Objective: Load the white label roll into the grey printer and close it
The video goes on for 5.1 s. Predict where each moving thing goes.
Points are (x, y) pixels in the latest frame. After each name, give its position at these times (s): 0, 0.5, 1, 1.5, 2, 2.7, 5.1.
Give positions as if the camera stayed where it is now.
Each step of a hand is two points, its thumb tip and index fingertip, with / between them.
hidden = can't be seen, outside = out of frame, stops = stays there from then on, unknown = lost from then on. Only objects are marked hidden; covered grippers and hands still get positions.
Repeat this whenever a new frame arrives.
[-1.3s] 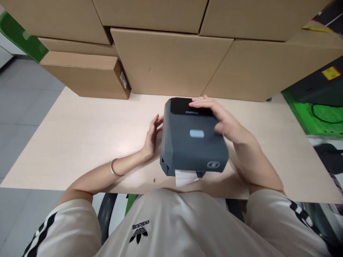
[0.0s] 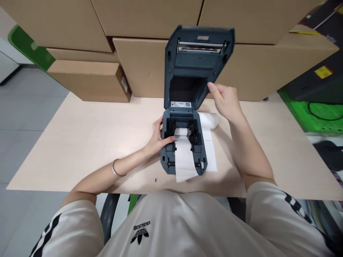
grey printer lid: (196, 66) (197, 66) (197, 66) (197, 66) (197, 66) (197, 66) (185, 139)
large white label roll: (208, 121) (208, 121) (208, 121) (208, 121) (212, 128) (180, 128) hidden
small white paper roll: (181, 132) (181, 130) (227, 124) (224, 124) hidden hidden (222, 126)
left hand: (176, 137)/(166, 115) (170, 137)/(166, 115) (168, 136)/(166, 114) (167, 136)/(167, 114) (167, 135)/(166, 114) (166, 137)/(167, 114) (155, 126)/(164, 116)
right hand: (208, 81)/(214, 98) (179, 133)/(177, 134) (222, 128)/(222, 122) (222, 124)/(218, 116) (213, 135)/(200, 123) (187, 136)/(176, 120) (201, 170)/(188, 137)

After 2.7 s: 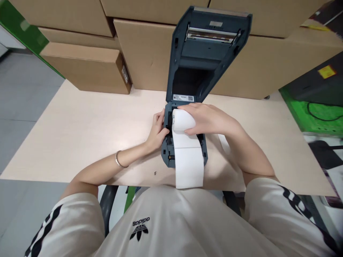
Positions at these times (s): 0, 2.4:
grey printer lid: (205, 56) (187, 133)
left hand: (167, 131)/(169, 107) (156, 118)/(165, 109)
right hand: (188, 130)/(177, 113) (201, 163)/(190, 130)

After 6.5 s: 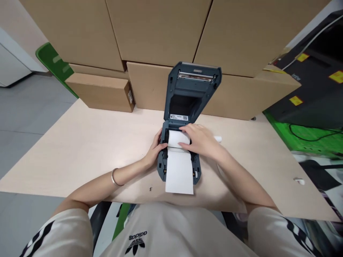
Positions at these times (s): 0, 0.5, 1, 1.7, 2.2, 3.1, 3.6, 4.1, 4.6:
large white label roll: (179, 139) (195, 131) (205, 133) (206, 133) (205, 137) stops
small white paper roll: (218, 139) hidden hidden hidden (217, 139) (178, 138) (178, 141) stops
left hand: (167, 144)/(164, 127) (165, 146)/(164, 128) (165, 145)/(164, 128) (164, 144)/(164, 128) (164, 145)/(163, 128) (164, 145)/(165, 128) (166, 146)/(165, 127) (170, 145)/(165, 127) (156, 131)/(163, 127)
right hand: (182, 141)/(182, 131) (196, 144)/(196, 126) (207, 142)/(205, 129) (205, 142)/(202, 127) (217, 140)/(212, 130) (179, 142)/(174, 139) (183, 167)/(174, 163) (190, 172)/(177, 169) (230, 77)/(203, 70)

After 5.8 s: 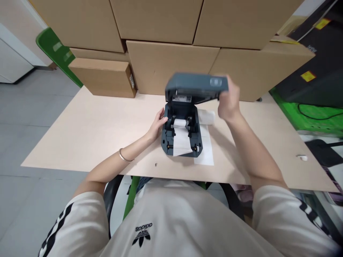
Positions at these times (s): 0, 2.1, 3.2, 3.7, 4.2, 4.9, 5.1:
grey printer lid: (194, 87) (192, 63) stops
large white label roll: (206, 118) (206, 118) (218, 118) (182, 115) (180, 119) stops
small white paper roll: (180, 123) (223, 126) hidden hidden hidden (217, 119) (217, 119)
left hand: (167, 117)/(166, 107) (167, 124)/(167, 107) (168, 125)/(166, 108) (167, 126)/(166, 107) (167, 126)/(166, 107) (169, 125)/(166, 107) (169, 123)/(167, 107)
right hand: (224, 94)/(205, 79) (216, 122)/(214, 115) (218, 128)/(209, 113) (184, 124)/(177, 111) (181, 126)/(175, 113) (175, 174)/(170, 145) (183, 169)/(174, 142)

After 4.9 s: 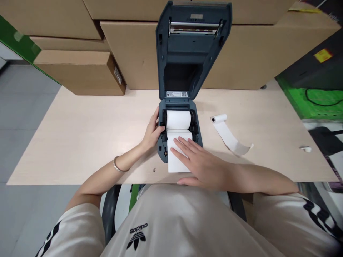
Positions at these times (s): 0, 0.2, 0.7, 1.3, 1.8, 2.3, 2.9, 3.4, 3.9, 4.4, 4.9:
grey printer lid: (191, 50) (191, 50) (190, 51) (182, 128) (181, 129) (190, 106) (191, 52) stops
large white label roll: (178, 120) (178, 120) (178, 120) (178, 120) (178, 120) (178, 120) (178, 120) (178, 120) (177, 119) (177, 119) (204, 111)
left hand: (165, 126)/(161, 105) (164, 125)/(161, 106) (152, 115)/(162, 104) (146, 115)/(158, 106) (148, 114)/(160, 108) (151, 114)/(163, 108) (165, 128)/(161, 109) stops
right hand: (175, 183)/(167, 150) (183, 180)/(172, 149) (221, 30)/(207, 23) (187, 159)/(174, 132) (189, 164)/(178, 135) (204, 129)/(204, 113) (213, 9)/(205, 13) (214, 22)/outside (179, 127)/(174, 114) (176, 127)/(174, 115) (200, 128)/(199, 102)

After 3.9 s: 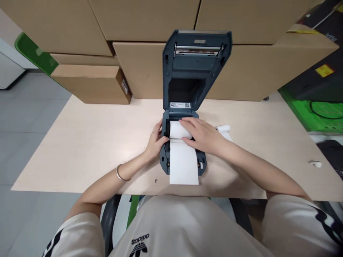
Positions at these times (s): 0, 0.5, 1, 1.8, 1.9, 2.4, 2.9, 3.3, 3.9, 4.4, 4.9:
large white label roll: (181, 130) (180, 130) (209, 129) (208, 127) (208, 128) (211, 129) stops
small white paper roll: (223, 128) (223, 128) hidden hidden hidden (227, 130) (206, 130) (179, 128) (180, 131) stops
right hand: (182, 138)/(177, 125) (179, 137)/(177, 125) (204, 141)/(203, 116) (204, 134)/(199, 120) (204, 135)/(199, 116) (223, 134)/(219, 129) (201, 134)/(195, 124) (177, 130)/(174, 128) (192, 160)/(179, 158) (191, 167)/(180, 166) (195, 179)/(186, 175)

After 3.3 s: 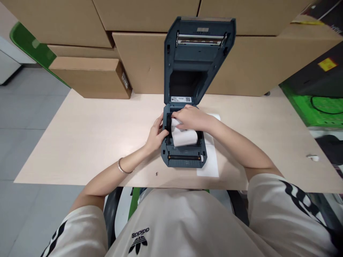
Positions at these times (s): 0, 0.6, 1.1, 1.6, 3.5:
grey printer lid: (196, 60) (196, 60) (196, 60) (196, 60) (196, 114)
right hand: (177, 124)/(174, 123) (193, 153)/(179, 150) (191, 160)/(180, 159) (195, 171)/(186, 167) (216, 126)/(207, 95)

